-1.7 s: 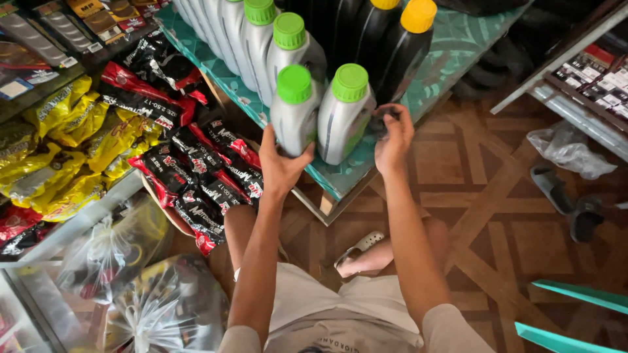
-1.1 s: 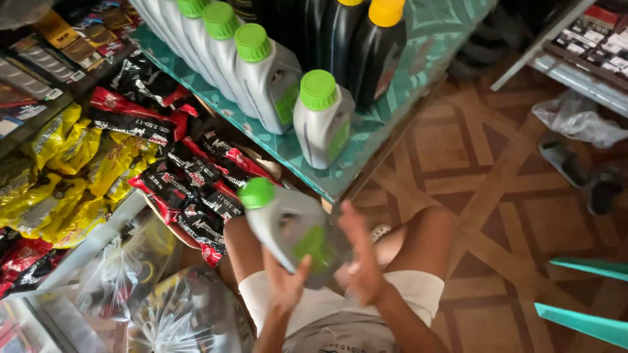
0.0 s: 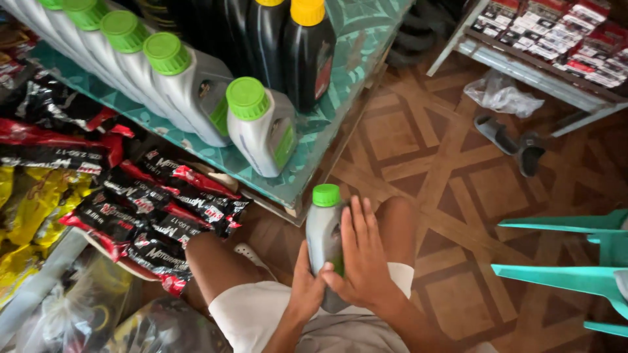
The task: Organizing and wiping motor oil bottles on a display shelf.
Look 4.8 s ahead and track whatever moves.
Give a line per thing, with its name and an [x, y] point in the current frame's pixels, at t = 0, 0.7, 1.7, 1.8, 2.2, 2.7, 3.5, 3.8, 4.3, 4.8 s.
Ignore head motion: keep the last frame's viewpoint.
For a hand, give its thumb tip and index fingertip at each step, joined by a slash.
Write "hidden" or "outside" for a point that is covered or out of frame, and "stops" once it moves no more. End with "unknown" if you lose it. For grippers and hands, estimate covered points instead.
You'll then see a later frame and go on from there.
grey oil bottle with bright green cap: [327, 243] [338, 262] [306, 273] [291, 279] [321, 254] [348, 255] [307, 280] [281, 269] [315, 280] [338, 232]
dark grey wiping cloth: hidden hidden hidden hidden hidden hidden [329, 244] [313, 274] [331, 208] hidden
left hand: [330, 265]/[323, 238] [334, 280]/[323, 241] [306, 304]/[278, 268] [291, 310]/[267, 277] [325, 292]/[281, 244] [369, 299]/[324, 224] [315, 329]/[300, 262] [295, 324]/[291, 289] [304, 311]/[310, 264] [313, 268]/[331, 219]
right hand: [323, 269]/[342, 216] [348, 244]/[347, 204] [318, 290]/[317, 231] [313, 310]/[311, 251] [329, 303]/[333, 263] [364, 325]/[366, 263] [336, 317]/[326, 243] [310, 323]/[305, 307] [315, 285]/[317, 222] [350, 299]/[352, 246]

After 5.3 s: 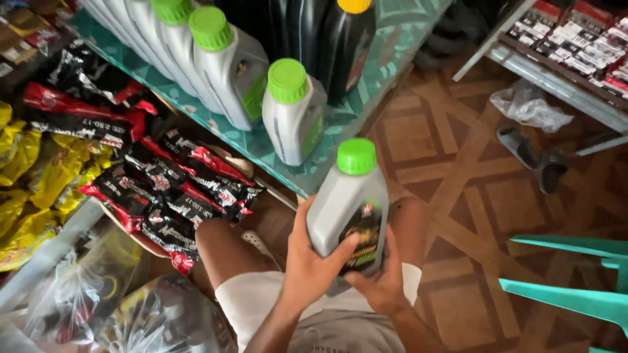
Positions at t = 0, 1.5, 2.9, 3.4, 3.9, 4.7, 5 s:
grey oil bottle with bright green cap: [348, 214] [409, 232] hidden hidden [320, 260] [309, 261] [288, 254]
dark grey wiping cloth: hidden hidden [329, 246] [346, 268] [338, 243] [331, 218] [335, 256]
left hand: [354, 244]/[325, 196] [429, 274]/[363, 195] unknown
right hand: [352, 276]/[379, 221] [381, 290]/[382, 240] [322, 278]/[318, 256] [373, 302]/[324, 226] [366, 298]/[363, 243] [332, 284]/[337, 231] [328, 266]/[320, 244]

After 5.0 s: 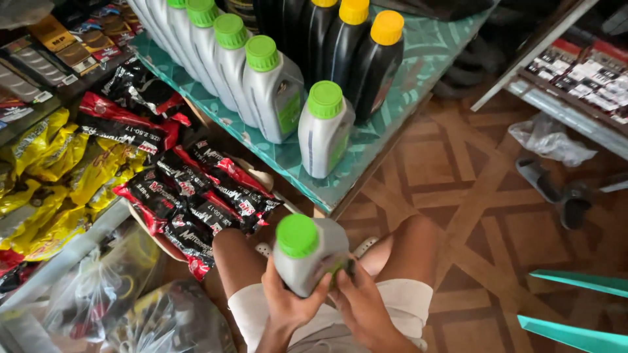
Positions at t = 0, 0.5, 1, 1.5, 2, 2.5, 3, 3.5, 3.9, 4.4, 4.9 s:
grey oil bottle with bright green cap: [309, 255] [302, 263] [311, 322] [224, 227] [236, 153] [259, 137] [277, 111] [281, 106] stops
grey oil bottle with light green cap: [274, 90] [274, 90] [274, 90] [274, 90] [274, 90] [274, 90] [274, 90] [274, 90] [274, 90] [260, 99] [226, 170]
dark grey wiping cloth: [348, 269] [346, 209] [288, 273] [318, 242] [372, 229] [343, 160] [339, 160] [353, 158] [294, 25] hidden hidden
left hand: [324, 279]/[293, 242] [319, 289]/[298, 252] [310, 335]/[313, 287] [262, 244]/[231, 206] [274, 166]/[236, 138] [293, 156]/[253, 129] [295, 138]/[265, 110] [309, 161]/[254, 124] [333, 164]/[273, 138] [280, 144]/[239, 127] [250, 207]/[235, 159]
right hand: [341, 277]/[334, 256] [320, 286]/[323, 241] [309, 295]/[309, 283] [339, 242]/[333, 234] [380, 226]/[383, 194] [315, 184]/[350, 126] [299, 181]/[341, 133] [337, 150]/[355, 108] [276, 50]/[283, 16] [244, 86]/[262, 50] [204, 175]/[218, 133]

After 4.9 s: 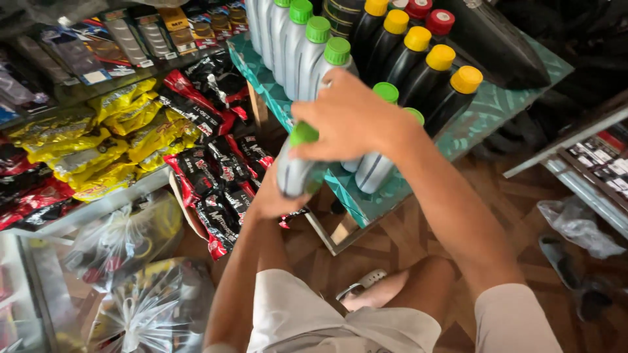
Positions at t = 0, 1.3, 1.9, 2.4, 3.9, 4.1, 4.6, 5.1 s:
grey oil bottle with light green cap: [301, 162] [334, 235] [330, 253] [339, 260] [338, 270] [349, 287] [314, 249] [356, 267]
dark grey wiping cloth: hidden [345, 239] [350, 224] [377, 222] hidden hidden hidden hidden
left hand: [307, 200]/[307, 156] [309, 260]/[322, 262] [310, 265]/[327, 261] [319, 267]/[332, 266] [318, 294]/[325, 272] [328, 308]/[334, 280] [298, 269]/[300, 245] [341, 286]/[339, 259]
right hand: [299, 156]/[317, 127] [325, 284]/[331, 243] [312, 283]/[329, 229] [341, 271]/[368, 225] [360, 276]/[372, 227] [356, 250]/[361, 207] [337, 317]/[358, 264] [361, 264]/[372, 213]

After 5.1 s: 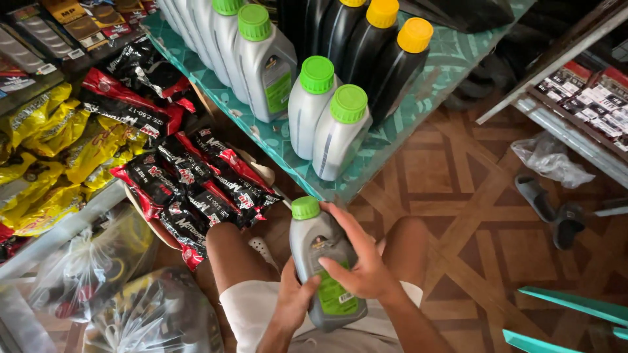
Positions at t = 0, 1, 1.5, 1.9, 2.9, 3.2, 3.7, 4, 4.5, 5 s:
grey oil bottle with light green cap: [326, 265] [325, 277] [292, 254] [327, 265] [311, 230] [321, 267] [291, 254] [309, 267] [291, 264] [295, 277]
dark grey wiping cloth: hidden hidden hidden hidden [336, 279] [338, 282] [344, 287] [348, 292] [338, 279] [330, 268]
left hand: [318, 281]/[313, 252] [326, 283]/[314, 244] [287, 260]/[277, 234] [323, 274]/[312, 232] [331, 255]/[282, 208] [320, 277]/[310, 235] [269, 261]/[281, 242] [295, 272]/[305, 254] [268, 264]/[290, 258] [286, 291]/[287, 268]
right hand: [325, 268]/[327, 210] [335, 246]/[333, 214] [328, 288]/[329, 271] [339, 271]/[347, 223] [326, 296]/[341, 246] [338, 232]/[333, 211] [303, 335]/[310, 275] [338, 260]/[337, 192] [313, 314]/[319, 253] [318, 310]/[315, 276]

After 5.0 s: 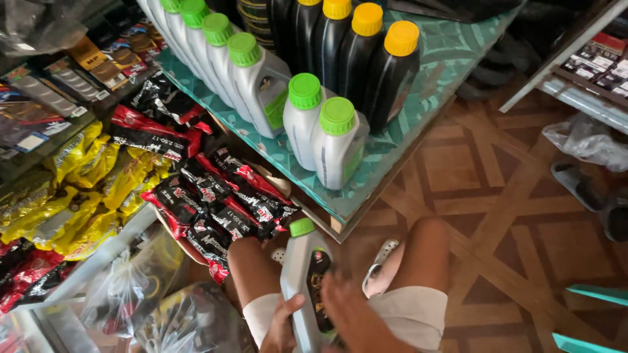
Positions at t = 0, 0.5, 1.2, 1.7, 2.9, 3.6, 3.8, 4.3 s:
grey oil bottle with light green cap: [309, 286] [320, 277] [328, 270] [327, 285] [336, 254] [330, 267] [292, 252] [331, 287]
dark grey wiping cloth: [334, 279] [330, 270] [306, 292] hidden hidden [350, 221] [339, 255] hidden
left hand: [300, 301]/[302, 277] [309, 295]/[309, 269] [295, 276]/[308, 264] [320, 306]/[317, 264] [351, 284]/[297, 227] [358, 300]/[322, 240] [317, 281]/[290, 243] [341, 312]/[314, 245]
right hand: [328, 321]/[323, 287] [316, 344]/[317, 284] [304, 349]/[292, 308] [343, 319]/[355, 253] [339, 296]/[352, 257] [353, 315]/[348, 234] [323, 302]/[325, 282] [366, 317]/[342, 230]

